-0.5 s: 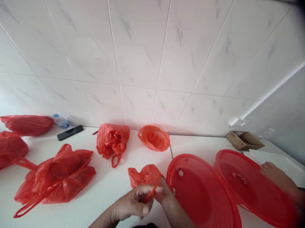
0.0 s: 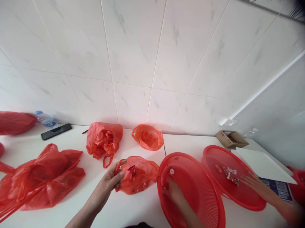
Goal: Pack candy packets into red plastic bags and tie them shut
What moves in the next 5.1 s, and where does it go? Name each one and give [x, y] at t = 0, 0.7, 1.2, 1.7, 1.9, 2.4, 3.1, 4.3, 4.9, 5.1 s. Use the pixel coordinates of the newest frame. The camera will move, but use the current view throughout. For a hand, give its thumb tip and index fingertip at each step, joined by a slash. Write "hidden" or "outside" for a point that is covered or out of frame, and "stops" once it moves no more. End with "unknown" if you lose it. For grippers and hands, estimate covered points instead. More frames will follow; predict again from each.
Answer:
red plastic bag: [137, 175] [139, 175] [135, 177] [136, 173] [140, 169] [140, 173] [135, 203] [140, 199] [134, 191] [132, 191]
left hand: [125, 169]/[126, 161] [127, 175]/[127, 164] [123, 177]/[122, 163] [113, 165]/[114, 152] [113, 169]/[117, 161] [114, 176]/[115, 180] [133, 186]/[134, 178] [131, 189]/[132, 189] [101, 200]/[103, 201] [102, 197]/[105, 195]

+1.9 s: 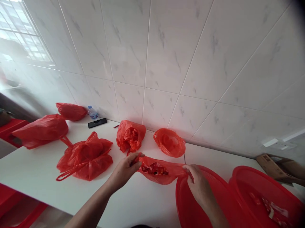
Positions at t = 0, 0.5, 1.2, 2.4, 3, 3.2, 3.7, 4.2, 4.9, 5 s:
red plastic bag: [160, 171] [160, 174] [153, 202] [157, 201] [150, 190] [149, 190] [145, 192] [90, 151] stops
left hand: [142, 162]/[144, 157] [142, 169]/[142, 172] [156, 184]/[158, 176] [152, 186]/[152, 187] [125, 188]/[126, 189] [126, 185]/[128, 184] [135, 186]/[140, 186] [100, 152]/[101, 143] [131, 176]/[130, 166] [131, 176]/[129, 167]
right hand: [189, 176]/[182, 169] [184, 173]/[183, 173] [158, 172]/[157, 185] [160, 183]/[156, 179] [177, 179]/[172, 176] [174, 180]/[170, 177] [160, 197]/[157, 190] [159, 195]/[157, 192] [165, 144]/[164, 142] unknown

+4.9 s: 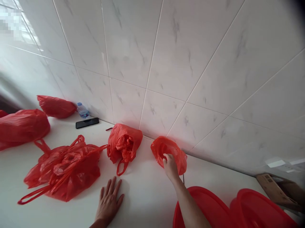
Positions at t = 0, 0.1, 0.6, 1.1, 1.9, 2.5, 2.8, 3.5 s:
red plastic bag: [167, 152] [167, 152] [168, 149] [169, 192] [140, 214] [150, 218] [166, 212] [159, 210]
left hand: [120, 194]/[120, 181] [120, 194]/[119, 181] [120, 194]/[119, 181] [132, 197]/[132, 180] [132, 195]/[130, 199] [140, 213]/[133, 211] [136, 202]/[133, 199] [130, 182]/[129, 182]

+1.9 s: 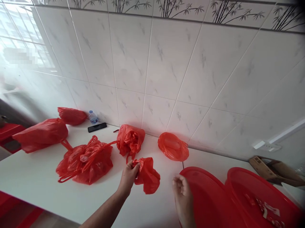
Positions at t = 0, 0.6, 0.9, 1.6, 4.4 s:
red plastic bag: [148, 175] [155, 175] [166, 173] [161, 173] [162, 195]
left hand: [141, 163]/[140, 167] [147, 172]/[143, 172] [144, 165]/[142, 166] [139, 156]/[138, 158] [149, 187]/[158, 184]
right hand: [171, 181]/[172, 178] [165, 175]/[164, 179] [179, 173]/[177, 174] [188, 181]/[186, 177] unknown

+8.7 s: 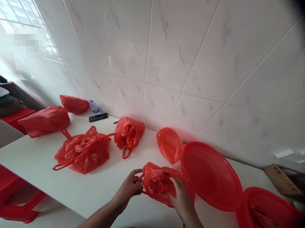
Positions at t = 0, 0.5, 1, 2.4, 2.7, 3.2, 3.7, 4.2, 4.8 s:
red plastic bag: [164, 184] [162, 187] [156, 187] [154, 195] [160, 199] [156, 201] [156, 203] [154, 205] [153, 203]
left hand: [145, 182]/[143, 171] [140, 185]/[141, 169] [131, 170]/[132, 159] [140, 175]/[145, 169] [146, 185]/[153, 180] [148, 180]/[158, 174] [156, 194]/[164, 188] [153, 180]/[153, 181] [151, 187]/[150, 187]
right hand: [171, 190]/[169, 179] [181, 190]/[187, 183] [190, 198]/[186, 186] [196, 187]/[197, 185] [191, 187]/[189, 185] [175, 177]/[168, 169] [163, 175]/[159, 186] [163, 185]/[155, 181] [158, 185]/[154, 179]

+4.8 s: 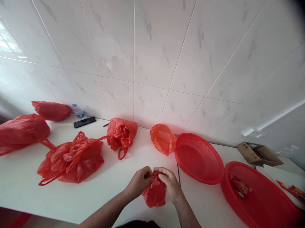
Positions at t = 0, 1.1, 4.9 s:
red plastic bag: [155, 192] [151, 192] [88, 146]
translucent orange-red plastic bag: [163, 139] [163, 139] [154, 191]
left hand: [152, 179]/[151, 179] [144, 189]/[144, 188] [143, 168]/[141, 171]
right hand: [158, 175]/[154, 171] [156, 180]/[151, 172] [196, 188]/[195, 185]

